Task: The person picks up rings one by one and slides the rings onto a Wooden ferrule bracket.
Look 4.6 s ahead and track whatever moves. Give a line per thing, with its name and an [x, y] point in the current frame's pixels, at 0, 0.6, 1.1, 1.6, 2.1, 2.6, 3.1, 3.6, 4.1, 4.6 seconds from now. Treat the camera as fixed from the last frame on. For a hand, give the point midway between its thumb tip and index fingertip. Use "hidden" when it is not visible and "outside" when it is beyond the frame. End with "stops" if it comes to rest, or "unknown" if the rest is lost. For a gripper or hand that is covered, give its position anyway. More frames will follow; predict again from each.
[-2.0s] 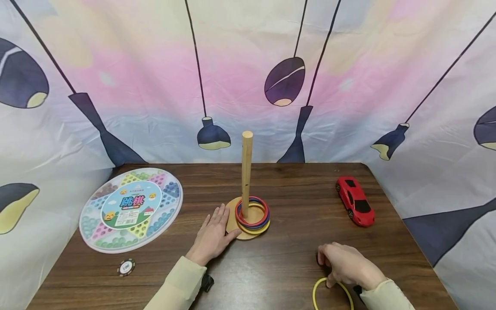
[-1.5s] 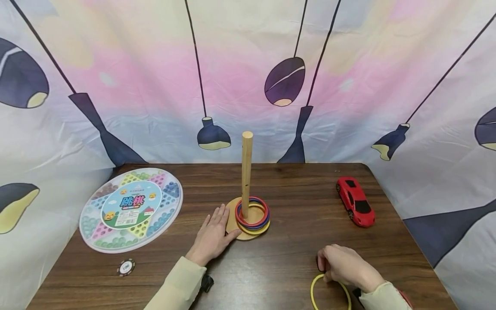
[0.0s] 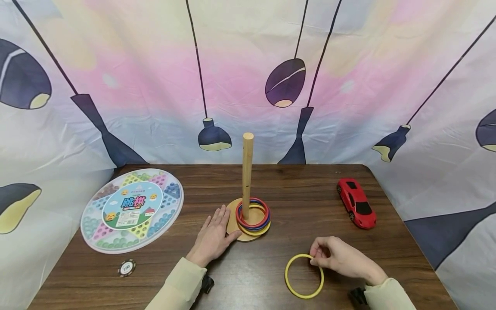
yellow plastic ring: [305, 276] [292, 251] [283, 226] [266, 208] [253, 186] [248, 168] [249, 160] [249, 152] [249, 146] [251, 161]
right hand: [307, 262] [300, 239] [293, 217] [280, 200] [267, 182] [262, 168] [260, 160] [260, 156] [262, 154] [263, 168]

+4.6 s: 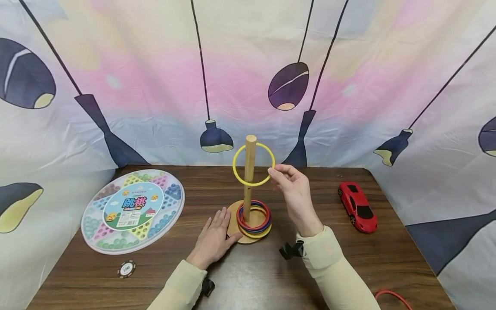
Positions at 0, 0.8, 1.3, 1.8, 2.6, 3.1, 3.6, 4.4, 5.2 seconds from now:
yellow plastic ring: [253, 164] [255, 199] [254, 207] [253, 212] stops
right hand: [265, 170] [264, 197] [261, 204] [261, 208] [261, 210] [264, 212] [262, 213] [313, 219] [367, 272]

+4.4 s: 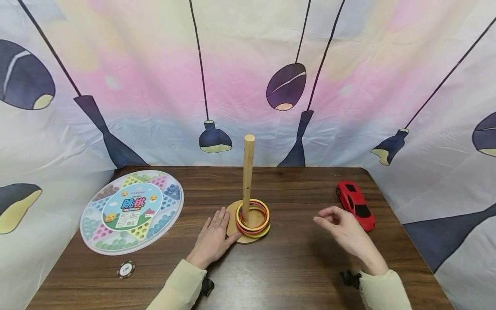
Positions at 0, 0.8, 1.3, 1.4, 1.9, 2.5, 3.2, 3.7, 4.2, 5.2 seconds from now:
red plastic ring: [391, 304] [391, 304] [391, 304] [391, 304] [390, 306] [371, 295] [348, 268] [338, 251] [323, 229] [303, 194]
right hand: [311, 218] [365, 270] [363, 277] [361, 277] [383, 293] [375, 286] [354, 259] [345, 245] [334, 228] [316, 194]

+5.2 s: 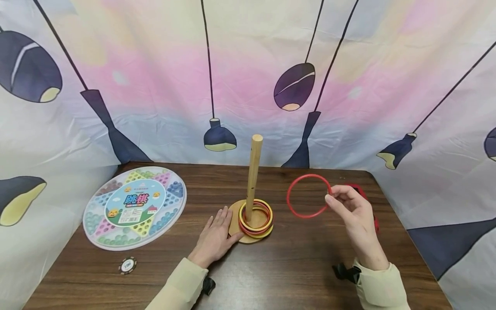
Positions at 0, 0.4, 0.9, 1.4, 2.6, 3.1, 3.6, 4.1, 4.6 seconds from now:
red plastic ring: [309, 195] [298, 174] [284, 156] [273, 151] [258, 159] [260, 190] [259, 203] [256, 213] [256, 215]
right hand: [322, 197] [312, 176] [298, 160] [288, 154] [269, 162] [269, 188] [267, 200] [264, 209] [265, 209]

